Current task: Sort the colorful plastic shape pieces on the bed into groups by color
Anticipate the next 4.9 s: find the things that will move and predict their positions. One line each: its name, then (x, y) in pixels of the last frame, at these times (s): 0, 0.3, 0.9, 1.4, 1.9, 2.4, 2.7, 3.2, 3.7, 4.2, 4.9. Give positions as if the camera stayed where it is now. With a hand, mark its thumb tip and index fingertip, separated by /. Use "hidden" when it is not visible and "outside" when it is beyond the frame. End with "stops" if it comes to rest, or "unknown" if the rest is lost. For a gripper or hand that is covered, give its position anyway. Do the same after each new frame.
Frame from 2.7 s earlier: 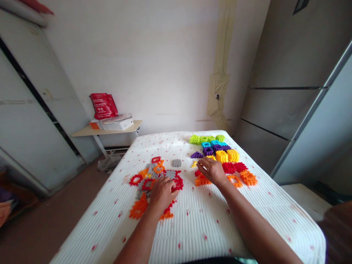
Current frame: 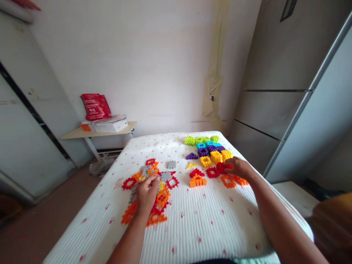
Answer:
red square frame piece: (172, 183) (172, 183) (172, 182) (171, 175) (171, 176) (168, 185) (173, 179) (170, 183) (212, 169) (212, 171) (211, 172)
left hand: (158, 179)/(159, 180) (162, 182)/(164, 183) (169, 187)/(171, 189) (163, 179)/(165, 179) (164, 179)/(165, 179) (169, 183)/(170, 188) (165, 182)/(166, 183) (167, 183)/(167, 187) (164, 182)/(165, 182) (164, 182)/(164, 183) (149, 170)/(151, 169)
right hand: (226, 169)/(223, 166) (223, 163)/(223, 160) (210, 159)/(209, 160) (177, 185)/(176, 171) (172, 185)/(171, 168) (169, 194)/(167, 174) (172, 186)/(169, 168) (170, 191)/(166, 176) (215, 170)/(209, 165) (215, 174)/(210, 170) (209, 163)/(207, 163)

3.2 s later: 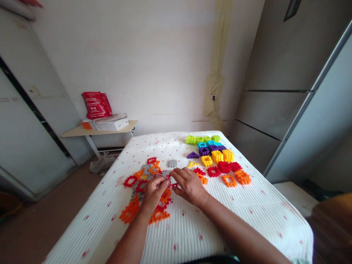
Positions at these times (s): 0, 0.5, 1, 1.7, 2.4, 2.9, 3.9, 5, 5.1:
red square frame piece: (172, 181) (213, 168) (213, 171) (213, 171) (213, 171) (213, 171) (213, 171) hidden hidden
red square frame piece: (151, 161) (151, 161) (151, 161) (151, 161) (151, 157) (171, 169) (181, 181) (212, 170) (212, 170)
left hand: (169, 181)/(168, 185) (165, 181)/(166, 180) (165, 181)/(166, 181) (151, 168)/(153, 167) (151, 162)/(151, 161) (165, 168)/(164, 167) (180, 177)/(183, 177) (176, 175)/(177, 174) (176, 175)/(177, 174)
right hand: (172, 189)/(168, 175) (216, 170)/(210, 165) (216, 173)/(211, 169) (210, 162)/(208, 162) (206, 164)/(204, 166) (196, 171)/(193, 166) (181, 190)/(179, 173) (215, 173)/(210, 169) unknown

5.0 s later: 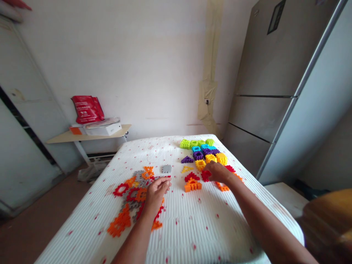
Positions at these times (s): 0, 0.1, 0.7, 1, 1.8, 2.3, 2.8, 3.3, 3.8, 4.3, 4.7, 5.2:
orange square grid piece: (141, 195) (141, 195) (141, 195) (141, 195) (141, 195) (146, 195) (150, 191) (155, 178) (175, 181) (180, 179) (175, 184) (176, 182)
left hand: (169, 182)/(170, 180) (169, 182)/(170, 180) (130, 178)/(131, 175) (116, 187)/(118, 184) (128, 184)/(127, 182) (144, 192)/(143, 190) (146, 187)/(144, 188) (150, 182)/(147, 182) (167, 187)/(169, 188) (166, 183)/(166, 177) (166, 184)/(166, 181) (168, 185)/(166, 182)

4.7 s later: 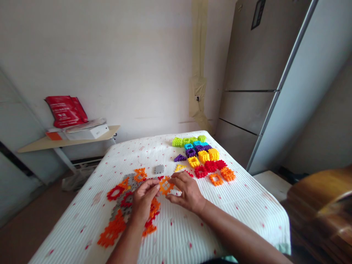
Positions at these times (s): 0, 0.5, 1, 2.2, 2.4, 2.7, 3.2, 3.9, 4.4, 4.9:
orange square grid piece: (166, 186) (167, 184) (227, 169) (227, 173) stops
orange square grid piece: (151, 206) (151, 206) (151, 206) (151, 206) (152, 211) (152, 203) (153, 195) (158, 183) (156, 189) (157, 187)
left hand: (158, 185)/(158, 183) (160, 186)/(159, 184) (155, 184)/(154, 182) (147, 191)/(146, 195) (153, 204)/(153, 202) (154, 209)/(155, 202) (147, 188)/(147, 186) (150, 185)/(149, 184) (153, 185)/(153, 182) (153, 186)/(150, 187)
right hand: (167, 197)/(167, 183) (168, 193)/(167, 180) (223, 168)/(222, 164) (228, 173)/(229, 169) (227, 174)/(228, 171) (227, 174)/(227, 172) (226, 174)/(225, 172) (159, 191)/(163, 178) (167, 190)/(157, 182) (158, 195)/(160, 182)

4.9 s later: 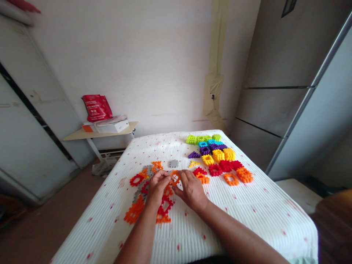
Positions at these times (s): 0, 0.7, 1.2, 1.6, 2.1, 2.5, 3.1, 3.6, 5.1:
orange square grid piece: (175, 178) (243, 168) (245, 172) stops
orange square frame piece: hidden (156, 169) (156, 169) (156, 169) (156, 171) (156, 171) (171, 165) (193, 176) (232, 177)
left hand: (170, 177)/(168, 178) (162, 173)/(163, 173) (161, 172)/(163, 174) (150, 171)/(150, 171) (156, 174)/(157, 170) (154, 175)/(156, 172) (165, 172)/(167, 169) (186, 183)/(188, 183) (176, 176)/(177, 176)
right hand: (175, 186)/(176, 174) (239, 170)/(241, 163) (245, 174)/(247, 172) (242, 173)/(247, 170) (222, 171)/(221, 167) (209, 176)/(206, 174) (207, 178)/(203, 174) (199, 185)/(198, 172) (244, 183)/(228, 178)

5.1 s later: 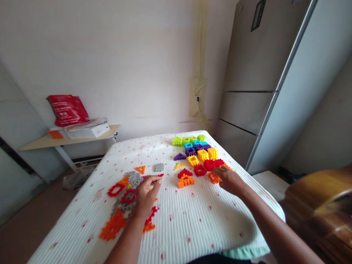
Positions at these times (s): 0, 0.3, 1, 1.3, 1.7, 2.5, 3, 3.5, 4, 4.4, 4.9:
orange triangle piece: (140, 169) (140, 169) (140, 169) (142, 168) (149, 169) (167, 170) (179, 176) (185, 178) stops
left hand: (159, 181)/(161, 181) (160, 181)/(161, 181) (143, 174)/(145, 174) (141, 172)/(142, 173) (142, 173)/(142, 172) (161, 173)/(163, 171) (173, 178)/(173, 175) (175, 184)/(181, 180) (176, 182)/(181, 181) (177, 184)/(181, 178) (177, 187)/(179, 178)
right hand: (225, 180)/(211, 177) (222, 181)/(211, 179) (215, 176)/(206, 174) (202, 185)/(198, 187) (197, 190)/(197, 195) (194, 181)/(190, 179) (188, 178)/(184, 175) (193, 177)/(190, 176) (193, 179)/(190, 178) (193, 180)/(189, 176) (194, 184)/(191, 179)

